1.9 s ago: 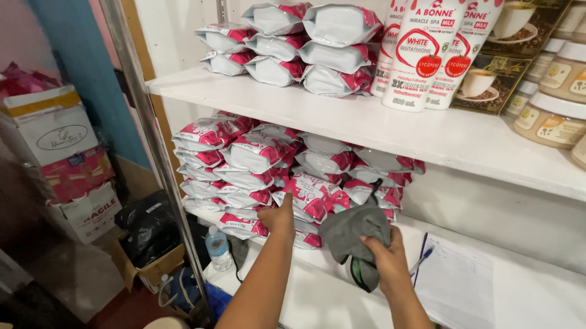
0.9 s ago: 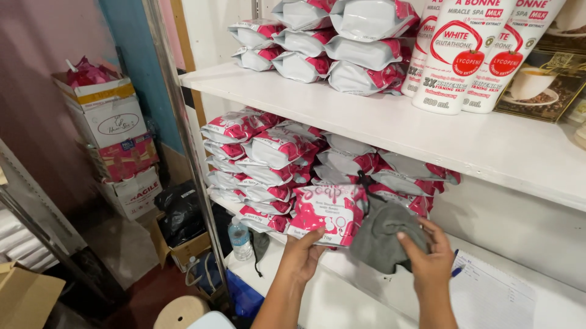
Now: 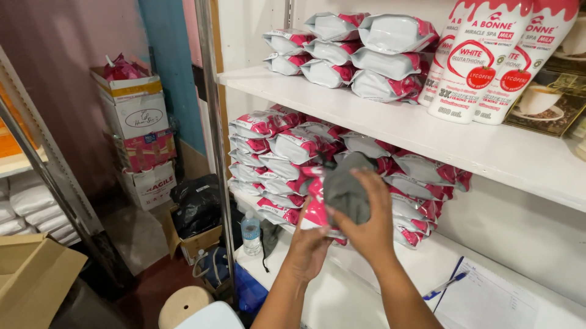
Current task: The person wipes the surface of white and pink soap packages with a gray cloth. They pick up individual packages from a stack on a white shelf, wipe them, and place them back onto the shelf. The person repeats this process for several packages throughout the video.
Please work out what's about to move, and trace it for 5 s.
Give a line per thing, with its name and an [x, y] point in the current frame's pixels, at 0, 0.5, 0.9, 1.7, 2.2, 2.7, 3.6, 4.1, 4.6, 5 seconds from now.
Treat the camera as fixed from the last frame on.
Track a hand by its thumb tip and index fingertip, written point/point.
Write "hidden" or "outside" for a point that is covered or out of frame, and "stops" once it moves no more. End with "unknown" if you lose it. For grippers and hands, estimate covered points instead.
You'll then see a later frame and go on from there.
gray cloth: [348, 190] [342, 190] [360, 177] [360, 211] [407, 189] [347, 187] [355, 233] [367, 185] [358, 205] [375, 192]
white and pink soap package: [319, 203] [312, 210] [319, 205] [315, 199] [303, 197] [309, 208] [325, 197] [308, 217] [304, 215] [320, 202]
left hand: [328, 234]/[316, 193] [319, 220]/[308, 202] [316, 227]/[299, 201] [310, 213]/[265, 179] [295, 212]/[272, 184] [309, 230]/[303, 187] [297, 190]/[287, 178] [293, 210]/[277, 190] [298, 207]/[277, 195] [321, 228]/[297, 191]
right hand: [332, 211]/[356, 172] [325, 206]/[356, 178] [344, 179]/[371, 162] [345, 223]/[365, 192] [391, 197]/[423, 173] [349, 203]/[342, 172] [336, 232]/[343, 195] [375, 198]/[363, 180] [350, 214]/[353, 193] [362, 201]/[372, 179]

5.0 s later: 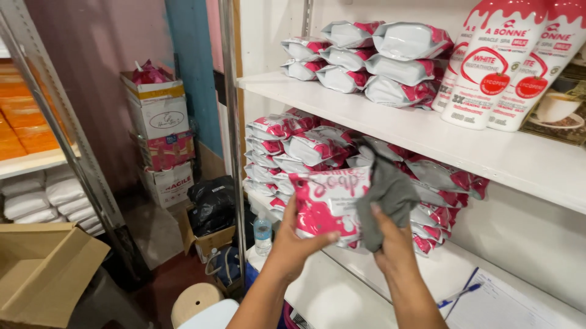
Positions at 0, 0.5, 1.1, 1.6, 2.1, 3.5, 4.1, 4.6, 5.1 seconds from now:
gray cloth: [386, 199] [359, 175] [311, 86] [330, 42] [342, 79] [337, 66] stops
white and pink soap package: [331, 206] [293, 154] [267, 76] [245, 31] [272, 18] [306, 19] [298, 16] [313, 24] [315, 20]
left hand: [331, 231]/[309, 193] [279, 175]/[272, 162] [253, 85]/[265, 86] [244, 46]/[254, 44] [261, 26]/[271, 34] [302, 14]/[305, 40] [287, 10]/[289, 25] [296, 19]/[308, 36] [287, 24]/[292, 41]
right hand: [373, 207]/[384, 186] [352, 184]/[364, 163] [332, 90]/[317, 78] [359, 58]/[386, 43] [365, 101]/[380, 72] [329, 39]/[328, 13] [328, 35]/[329, 10] [328, 62]/[350, 23] [317, 81]/[336, 43]

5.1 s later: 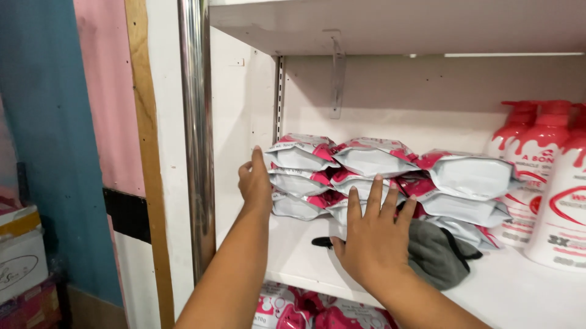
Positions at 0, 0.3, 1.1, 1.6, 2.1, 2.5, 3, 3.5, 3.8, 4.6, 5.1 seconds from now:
gray cloth: [432, 254] [432, 254] [432, 254] [426, 257] [414, 261] outside outside outside outside outside outside
left hand: [258, 149]/[257, 164] [266, 170]/[245, 177] [353, 246]/[305, 222] outside/[375, 270] outside/[399, 286] outside outside outside outside outside outside
right hand: [337, 239]/[356, 186] [341, 238]/[364, 182] [452, 296]/[460, 203] [449, 273]/[466, 201] [428, 295]/[428, 238] outside outside outside outside outside outside

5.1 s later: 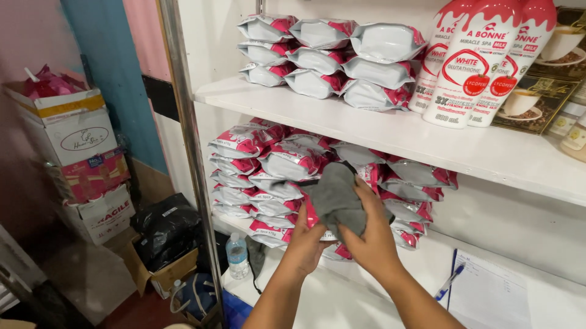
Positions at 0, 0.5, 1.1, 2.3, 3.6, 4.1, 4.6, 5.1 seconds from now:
gray cloth: [337, 199] [342, 184] [357, 182] [359, 189] [310, 187] [320, 191] [363, 165] [306, 158]
white and pink soap package: [320, 212] [324, 223] [322, 217] [297, 181] [277, 177] [285, 171] [288, 176] [245, 135]
left hand: [327, 220]/[311, 194] [319, 225]/[314, 198] [299, 218]/[304, 193] [279, 193]/[283, 187] [284, 194]/[279, 188] [287, 189]/[290, 195] [289, 197]/[285, 193] [254, 158]/[246, 157]
right hand: [342, 224]/[356, 186] [345, 198]/[353, 166] [377, 215]/[338, 201] [351, 197]/[351, 178] [312, 206]/[321, 174] [311, 213]/[335, 184] [351, 170]/[355, 155] [301, 171]/[316, 148]

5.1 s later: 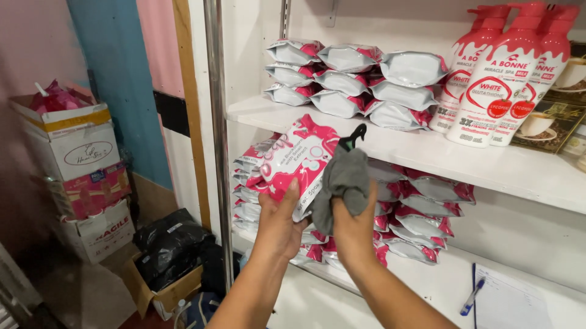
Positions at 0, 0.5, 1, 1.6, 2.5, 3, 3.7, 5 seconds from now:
gray cloth: [342, 183] [389, 90] [426, 139] [449, 136] stops
white and pink soap package: [299, 164] [280, 139] [315, 114] [418, 10] [422, 42] [430, 38] [426, 39] [420, 36]
left hand: [292, 183]/[279, 181] [253, 148]/[259, 143] [284, 113]/[295, 116] [388, 1]/[371, 20] [398, 6]/[383, 46] [406, 25]/[400, 29] [397, 36]/[388, 30] [406, 48]/[386, 29]
right hand: [337, 196]/[351, 173] [395, 109]/[424, 83] [422, 131]/[432, 95] [433, 56]/outside [452, 32]/[458, 22] [465, 32]/[469, 28] [484, 22]/[476, 18] [451, 37]/[465, 25]

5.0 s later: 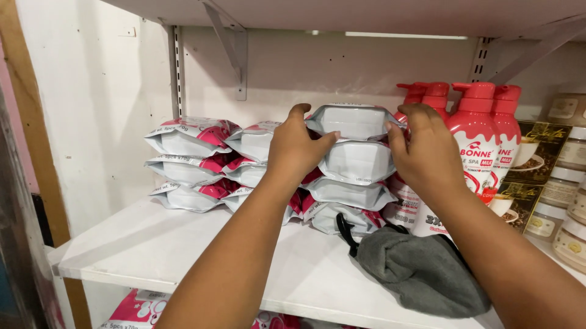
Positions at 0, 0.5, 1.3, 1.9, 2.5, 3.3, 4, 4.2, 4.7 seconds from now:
gray cloth: [421, 271] [421, 271] [421, 271] [421, 271] [421, 271] [421, 271] [421, 271] [421, 271] [504, 286]
left hand: [337, 136]/[307, 109] [335, 204]/[318, 170] outside outside outside outside outside outside outside
right hand: [391, 124]/[404, 110] [364, 220]/[366, 182] outside outside outside outside outside [467, 240]/[476, 226] [503, 303]/[518, 248]

